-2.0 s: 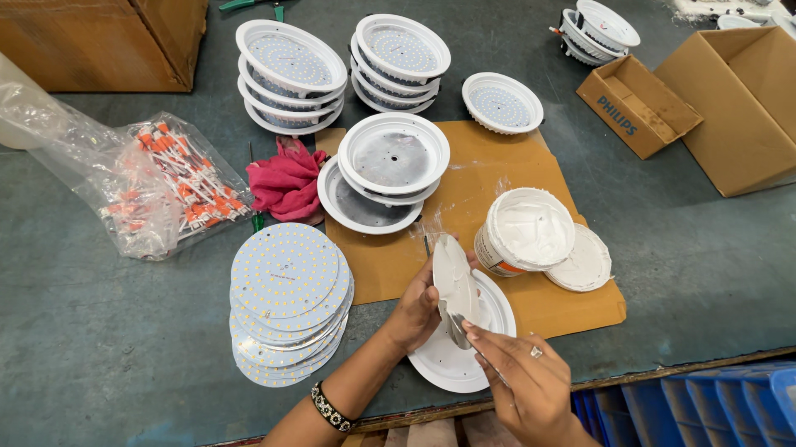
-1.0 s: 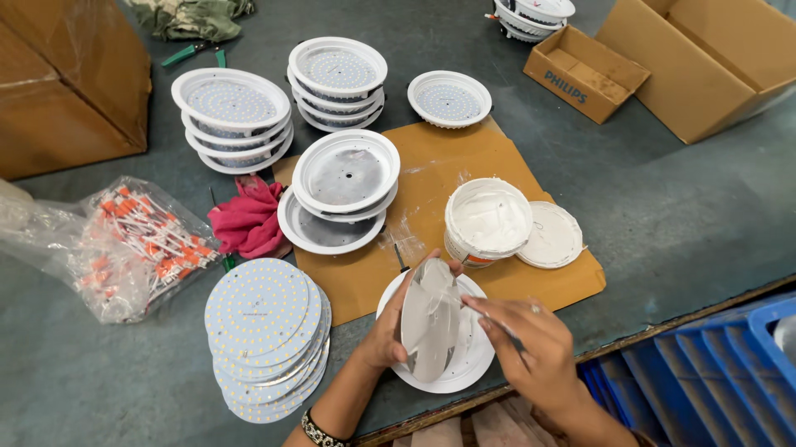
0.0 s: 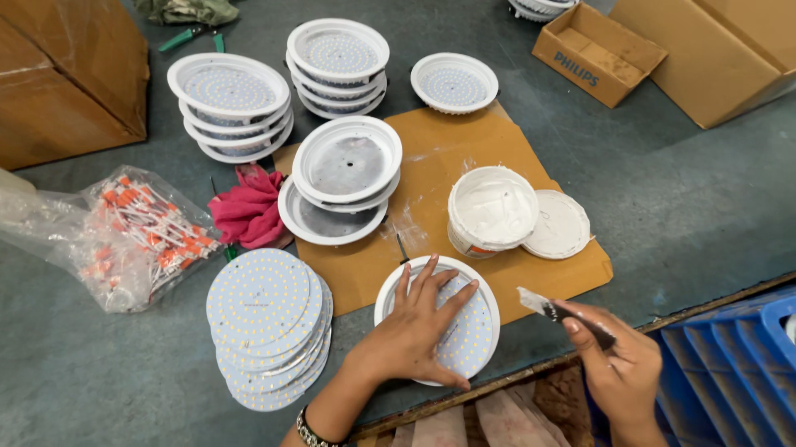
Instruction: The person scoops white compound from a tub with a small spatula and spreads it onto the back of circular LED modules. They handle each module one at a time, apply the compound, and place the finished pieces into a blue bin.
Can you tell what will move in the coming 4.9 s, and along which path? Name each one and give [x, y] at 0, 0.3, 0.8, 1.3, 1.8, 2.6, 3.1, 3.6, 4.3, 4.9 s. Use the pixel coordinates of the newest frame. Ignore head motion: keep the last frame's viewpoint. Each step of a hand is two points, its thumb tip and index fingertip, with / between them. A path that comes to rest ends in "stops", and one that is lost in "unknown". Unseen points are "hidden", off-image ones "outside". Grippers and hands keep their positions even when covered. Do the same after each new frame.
small metal spatula: [562, 314] [586, 330] [587, 336] [575, 300] [576, 288] [568, 284] [560, 289] [553, 283] [540, 293] [506, 200]
round LED module: [442, 323] [442, 320] [441, 318] [439, 308] [376, 246] [460, 73] [453, 74] stops
white round lamp housing: [437, 320] [437, 320] [447, 322] [442, 314] [379, 250] [462, 74] [453, 75] stops
white round lamp housing: [348, 159] [348, 159] [348, 159] [348, 159] [348, 159] [348, 159] [351, 160] [395, 291] [414, 302] [427, 310]
left hand: [464, 390]/[470, 280] [439, 354]/[427, 278] [450, 396]/[433, 338] [395, 300]/[381, 292] [317, 229]/[314, 217] [450, 72]/[441, 97] [380, 163]/[375, 148] [399, 341]/[400, 325] [459, 257]/[450, 250] [404, 262]/[398, 261]
right hand: [567, 321]/[565, 302] [591, 334]/[592, 316] [596, 341]/[593, 324] [593, 297]/[587, 286] [589, 269]/[573, 250] [553, 229]/[540, 214] [573, 264]/[559, 250] [567, 265]/[558, 257] [558, 277]/[544, 269] [520, 202]/[512, 197]

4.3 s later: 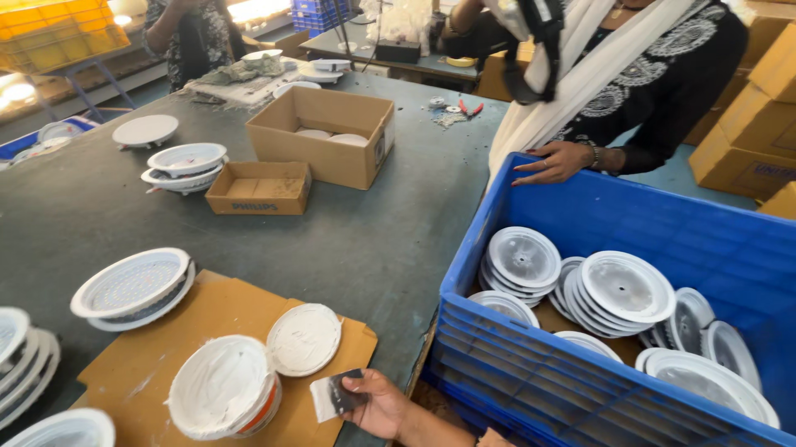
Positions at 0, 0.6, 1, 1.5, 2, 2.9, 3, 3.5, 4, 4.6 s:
small metal spatula: [337, 394] [246, 349] [242, 364] [243, 335] [226, 396] [294, 314] [301, 314] outside outside outside
left hand: [264, 423]/[254, 424] outside outside outside [225, 429]/[219, 433] outside outside outside outside outside
right hand: [338, 368]/[326, 372] [257, 342]/[251, 342] [245, 368]/[242, 367] [245, 337]/[235, 335] [237, 391]/[223, 395] [292, 302]/[284, 303] [296, 302]/[290, 303] outside outside outside

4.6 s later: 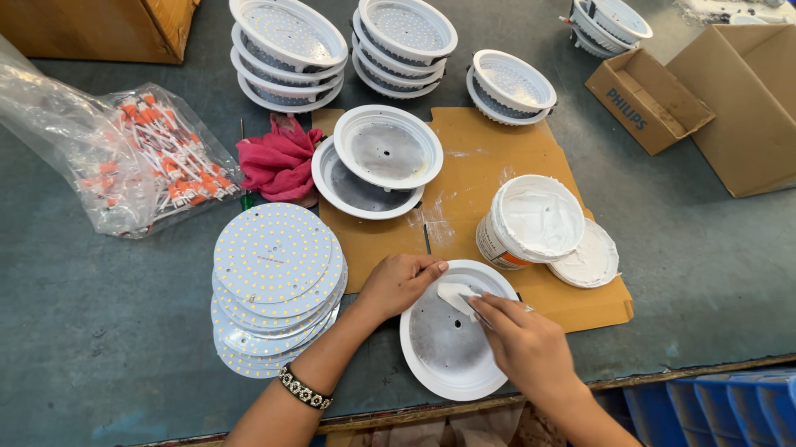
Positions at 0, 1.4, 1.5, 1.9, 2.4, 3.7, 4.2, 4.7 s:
small metal spatula: [471, 299] [475, 354] [483, 355] [484, 310] [487, 324] [479, 375] [459, 331] [486, 355]
right hand: [486, 320]/[478, 297] [507, 389]/[482, 367] [514, 389]/[490, 368] [513, 330]/[488, 311] [506, 358]/[486, 330] [491, 394]/[475, 371] [476, 351]/[458, 330] [521, 373]/[497, 360]

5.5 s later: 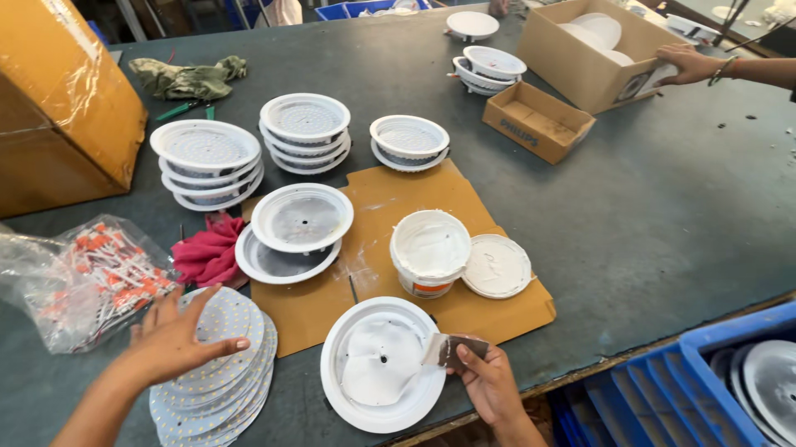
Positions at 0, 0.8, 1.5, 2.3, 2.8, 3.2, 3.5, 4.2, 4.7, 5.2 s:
small metal spatula: [455, 351] [451, 355] [427, 373] [400, 373] [435, 358] [462, 254] [445, 247] [454, 266] [463, 275] [411, 299]
round LED module: [206, 327] [213, 307] [344, 326] [346, 328] [325, 316] [342, 329] [346, 332] [349, 333] [358, 339] [364, 343]
left hand: [253, 351]/[221, 284] [253, 337]/[219, 254] [306, 349]/[344, 263] [345, 373]/[338, 271] [308, 350]/[306, 269] [322, 364]/[324, 275] [325, 365]/[333, 274] [331, 365]/[340, 275] [321, 352]/[368, 277] [337, 379]/[373, 277]
right hand: [463, 348]/[452, 342] [460, 349]/[448, 342] [434, 380]/[426, 363] [409, 381]/[398, 365] [450, 369]/[446, 352] [468, 256]/[459, 250] [445, 253]/[441, 251] [460, 271]/[450, 266] [464, 279]/[457, 266] [411, 305]/[401, 286]

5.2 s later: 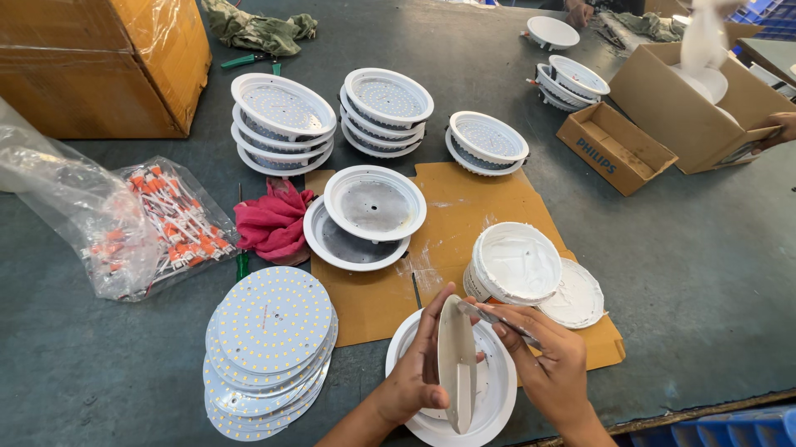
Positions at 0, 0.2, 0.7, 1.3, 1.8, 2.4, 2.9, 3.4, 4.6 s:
small metal spatula: [498, 322] [491, 321] [481, 329] [466, 349] [503, 359] [491, 357] [468, 398] [471, 371] [464, 393]
round LED module: [456, 364] [456, 362] [455, 360] [457, 365] [437, 344] [450, 370] [439, 353] [423, 357] [422, 358]
left hand: [433, 401]/[448, 286] [435, 402]/[449, 287] [442, 402]/[444, 290] [441, 400]/[445, 296] [400, 356]/[436, 278] [409, 386]/[463, 297] [406, 364]/[440, 283] [362, 328]/[446, 292] [375, 306]/[460, 310]
right hand: [496, 327]/[488, 305] [491, 329]/[485, 305] [481, 342]/[475, 318] [471, 372]/[468, 347] [511, 380]/[502, 343] [503, 371]/[492, 347] [489, 430]/[486, 412] [503, 403]/[494, 384] [485, 423]/[473, 414]

